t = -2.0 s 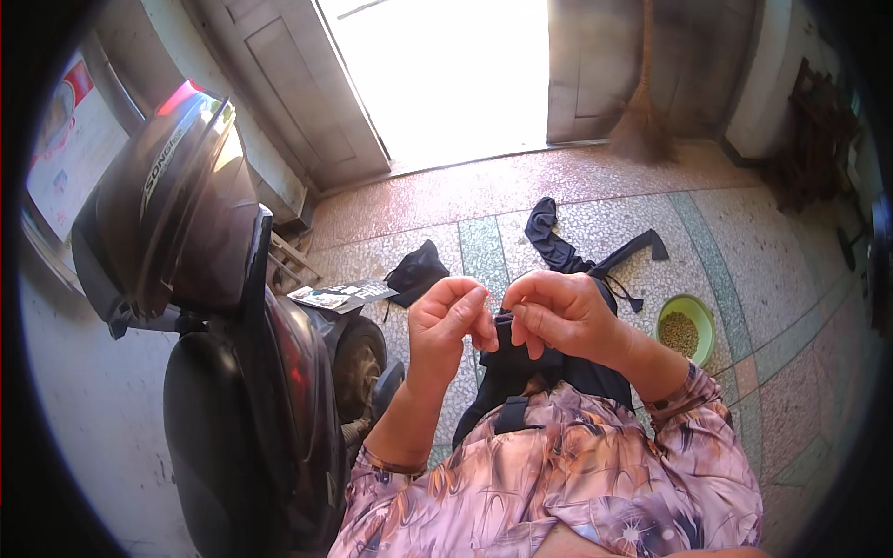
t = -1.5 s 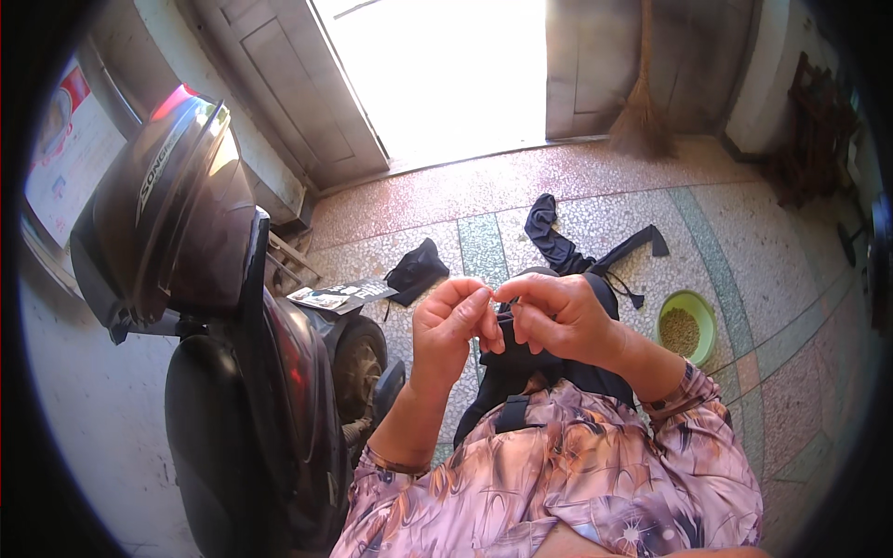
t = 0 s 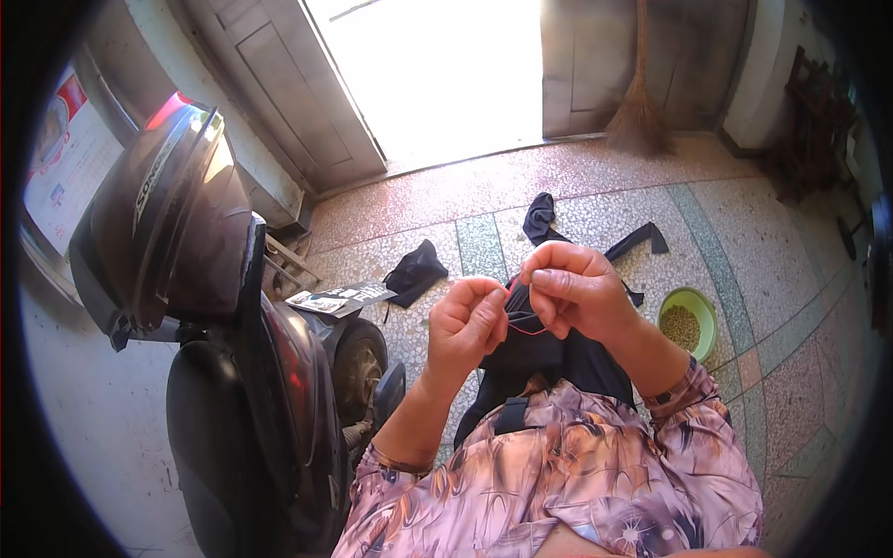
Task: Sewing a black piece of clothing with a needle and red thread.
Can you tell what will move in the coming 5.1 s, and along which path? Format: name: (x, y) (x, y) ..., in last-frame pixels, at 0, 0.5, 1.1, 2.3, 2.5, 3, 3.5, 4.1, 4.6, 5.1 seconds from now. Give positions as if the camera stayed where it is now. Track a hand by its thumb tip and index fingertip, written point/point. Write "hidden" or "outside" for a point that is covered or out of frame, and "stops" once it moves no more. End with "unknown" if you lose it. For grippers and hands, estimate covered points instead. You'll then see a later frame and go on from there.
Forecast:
red thread: (519, 326) (530, 328) (528, 327) (515, 306) (517, 305) (518, 295) (530, 311) (529, 309) (524, 313) (514, 311)
sewing needle: (522, 275) (531, 270) (529, 269) hidden hidden hidden (504, 253) hidden hidden (483, 259)
left hand: (497, 293)/(506, 289) (504, 303)/(513, 291) (494, 297)/(508, 291) (505, 300)/(507, 296) (507, 300)/(509, 295) (502, 299)/(507, 297) (497, 273)/(496, 256) (488, 264)/(493, 255) (460, 262)/(474, 254) (469, 265)/(478, 256)
right hand: (538, 271)/(525, 279) (542, 257)/(527, 263) (539, 260)/(527, 264) (530, 307)/(526, 298) (529, 304)/(528, 294) (538, 272)/(537, 262) (529, 253)/(529, 241) (508, 255)/(521, 243) (517, 257)/(518, 248) (505, 269)/(507, 261)

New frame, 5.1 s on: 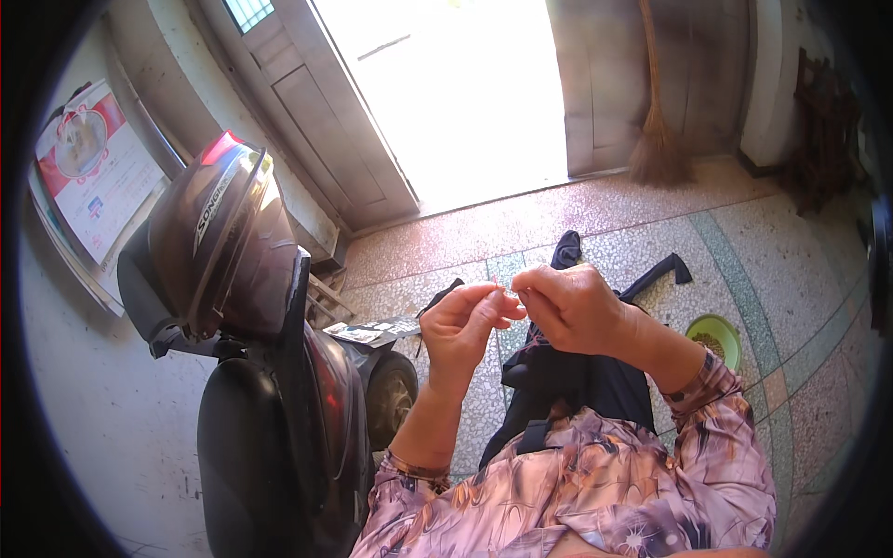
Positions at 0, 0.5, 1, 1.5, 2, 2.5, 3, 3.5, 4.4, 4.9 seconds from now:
red thread: (533, 335) (534, 338) (500, 273) (500, 264) (498, 263) (495, 263) (491, 269) (489, 265) (502, 259) (503, 257)
sewing needle: (507, 290) (508, 285) hidden hidden hidden hidden hidden (484, 269) (491, 270) hidden
left hand: (494, 295)/(502, 288) (494, 295)/(501, 286) (493, 289)/(489, 276) (495, 277)/(491, 265) (489, 277)/(493, 272) (482, 278)/(486, 271) (486, 280)/(488, 273) (476, 280)/(479, 275) (486, 286)/(487, 286) (482, 274)/(488, 273)
right hand: (525, 298)/(527, 291) (525, 287)/(527, 282) (513, 279)/(511, 273) (510, 267)/(517, 262) (511, 274)/(518, 266) (513, 276)/(519, 267) (509, 286)/(515, 280) (520, 279)/(510, 263) (516, 261)/(519, 259) (509, 249)/(513, 243)

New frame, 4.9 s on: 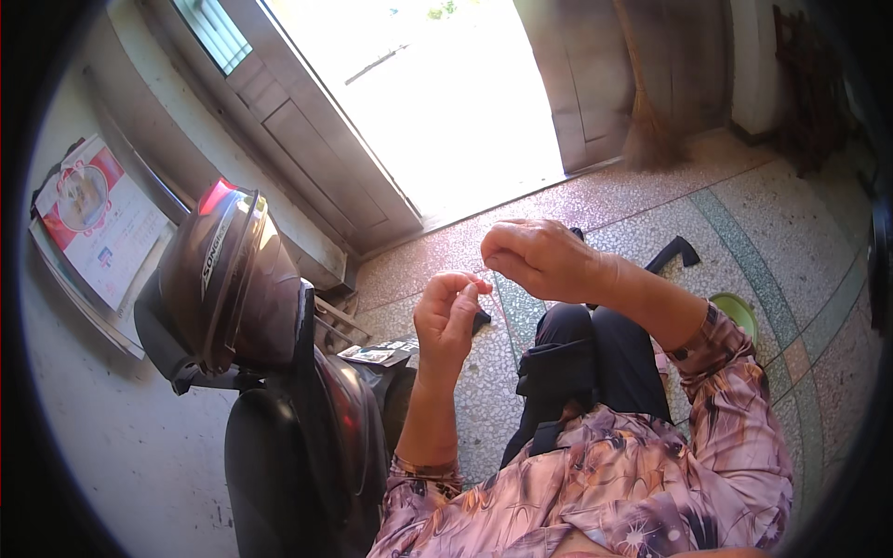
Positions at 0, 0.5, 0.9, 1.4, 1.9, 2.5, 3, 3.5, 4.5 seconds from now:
red thread: (487, 269) (537, 336) (526, 335) (533, 336) (530, 339) (536, 335) stops
left hand: (470, 288)/(476, 286) (462, 280)/(467, 280) (454, 276)/(459, 275) (473, 269)/(477, 268) (471, 275)/(473, 277) stops
right hand: (491, 261)/(496, 255) (495, 255)/(495, 260) (486, 259)/(487, 257) (490, 291)/(499, 280) (496, 278)/(496, 274) (491, 273)/(494, 277) (492, 281)/(490, 282) (496, 286)/(491, 289) (499, 283)/(494, 285)

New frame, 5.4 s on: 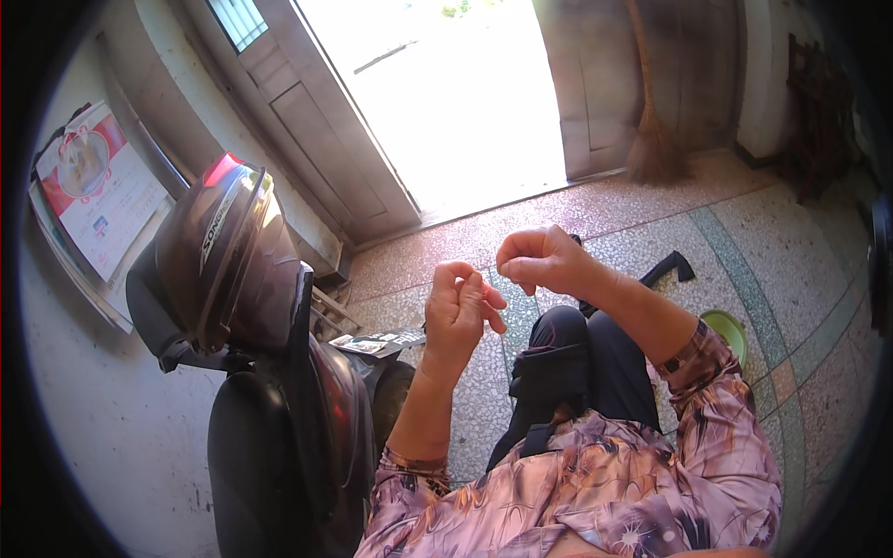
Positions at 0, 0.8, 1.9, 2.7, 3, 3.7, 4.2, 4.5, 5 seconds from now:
red thread: (541, 332) (525, 336) (536, 350) (540, 354) (544, 348) (541, 338) (542, 337) (541, 338) (552, 340)
sewing needle: (484, 271) hidden hidden hidden (484, 268) (492, 236) stops
left hand: (475, 277)/(475, 274) (474, 281)/(476, 276) (468, 286)/(472, 281) (471, 287)/(475, 283) (474, 288)/(487, 280) (486, 283)/(494, 277) (502, 293)/(503, 275) (494, 281)/(501, 275) (481, 261)/(486, 256)
right hand: (505, 266)/(499, 272) (522, 297)/(511, 293) (509, 297)/(511, 297) (503, 289)/(508, 286) (504, 267)/(505, 262) (503, 225)/(504, 226) (508, 231)/(508, 231) (504, 232)/(506, 230) (499, 242)/(494, 232)

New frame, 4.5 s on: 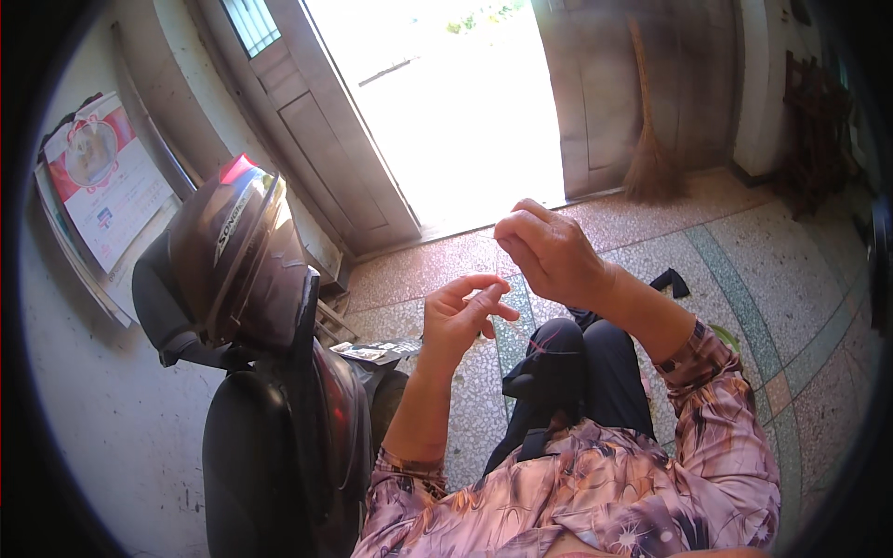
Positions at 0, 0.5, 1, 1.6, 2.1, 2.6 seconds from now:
sewing needle: (497, 247) (494, 245) (504, 283) hidden hidden hidden
left hand: (497, 288)/(504, 282) (486, 267)/(490, 264) (456, 260)/(459, 255) (435, 259)/(440, 256) (432, 260)/(437, 257) (456, 267)/(458, 263)
right hand: (509, 241)/(511, 239) (504, 249)/(500, 239) (518, 284)/(510, 287) (534, 331)/(532, 329) (538, 345)/(536, 343) (500, 326)/(499, 327)

